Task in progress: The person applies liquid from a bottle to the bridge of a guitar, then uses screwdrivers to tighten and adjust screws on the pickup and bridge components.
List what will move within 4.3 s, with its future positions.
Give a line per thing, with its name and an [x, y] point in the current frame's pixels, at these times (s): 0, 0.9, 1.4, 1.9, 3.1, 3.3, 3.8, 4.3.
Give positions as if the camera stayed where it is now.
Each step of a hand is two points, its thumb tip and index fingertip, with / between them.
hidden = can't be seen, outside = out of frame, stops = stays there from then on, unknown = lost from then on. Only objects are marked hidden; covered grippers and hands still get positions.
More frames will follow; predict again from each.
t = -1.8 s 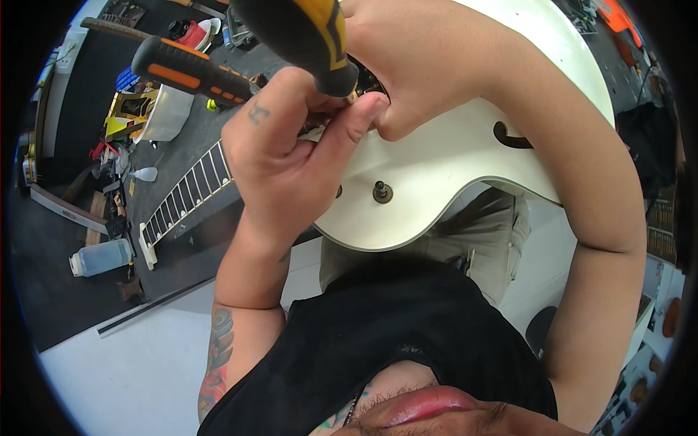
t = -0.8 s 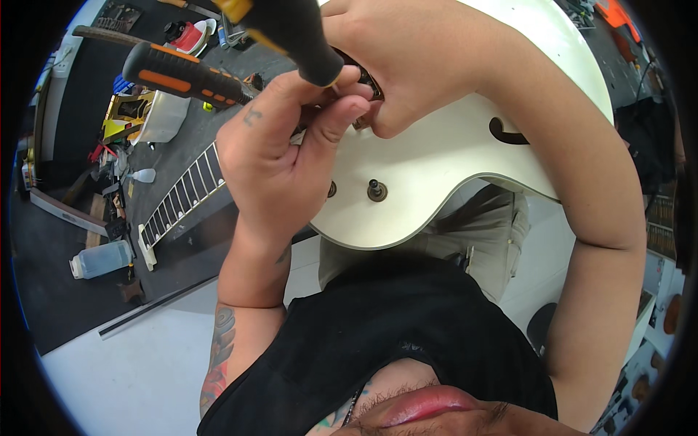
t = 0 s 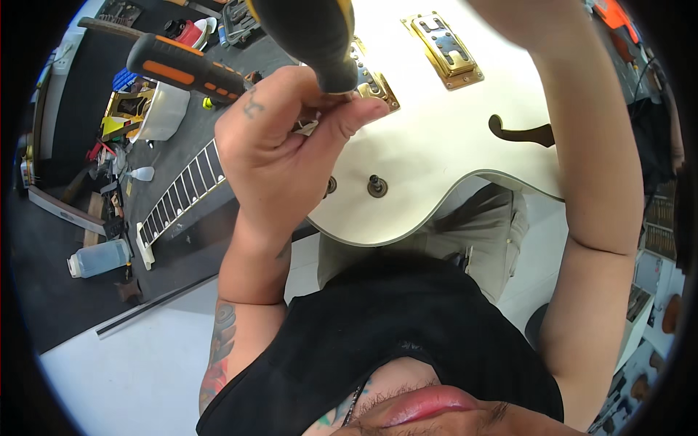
black and yellow screwdriver: [322, 41] [292, 19] [296, 36] [314, 40] [321, 55] [303, 31] [293, 43] [310, 30]
left hand: [377, 105]/[334, 98] [346, 98]/[345, 96] [355, 87]/[349, 73] [357, 91]/[350, 72] [352, 86]/[338, 70] [347, 81]/[333, 66] [362, 86]/[339, 77] [364, 83]/[348, 70]
right hand: [374, 37]/outside [257, 80]/outside [271, 73]/outside [295, 65]/outside [275, 78]/[252, 10] [305, 61]/outside [300, 70]/[273, 13] [304, 61]/[276, 12]

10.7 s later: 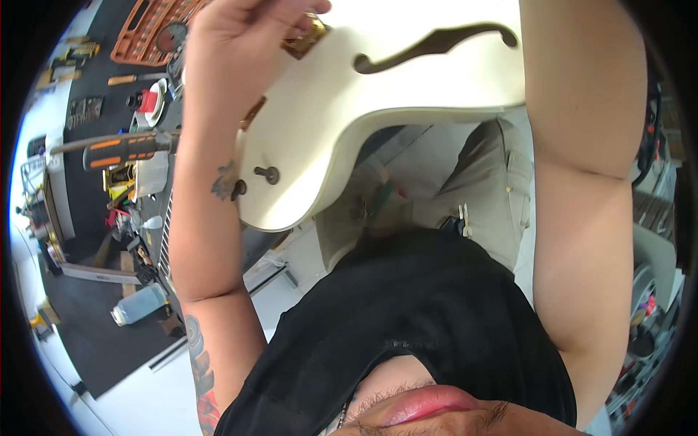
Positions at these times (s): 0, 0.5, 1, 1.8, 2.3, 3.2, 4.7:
black and yellow screwdriver: hidden outside [101, 212] [83, 198] [93, 238] [164, 237] [169, 223]
left hand: outside/[311, 1] [246, 2]/outside [157, 186]/[158, 171] [133, 175]/[140, 157] [126, 207]/[123, 183] [214, 172]/[199, 163] [217, 171]/[200, 161]

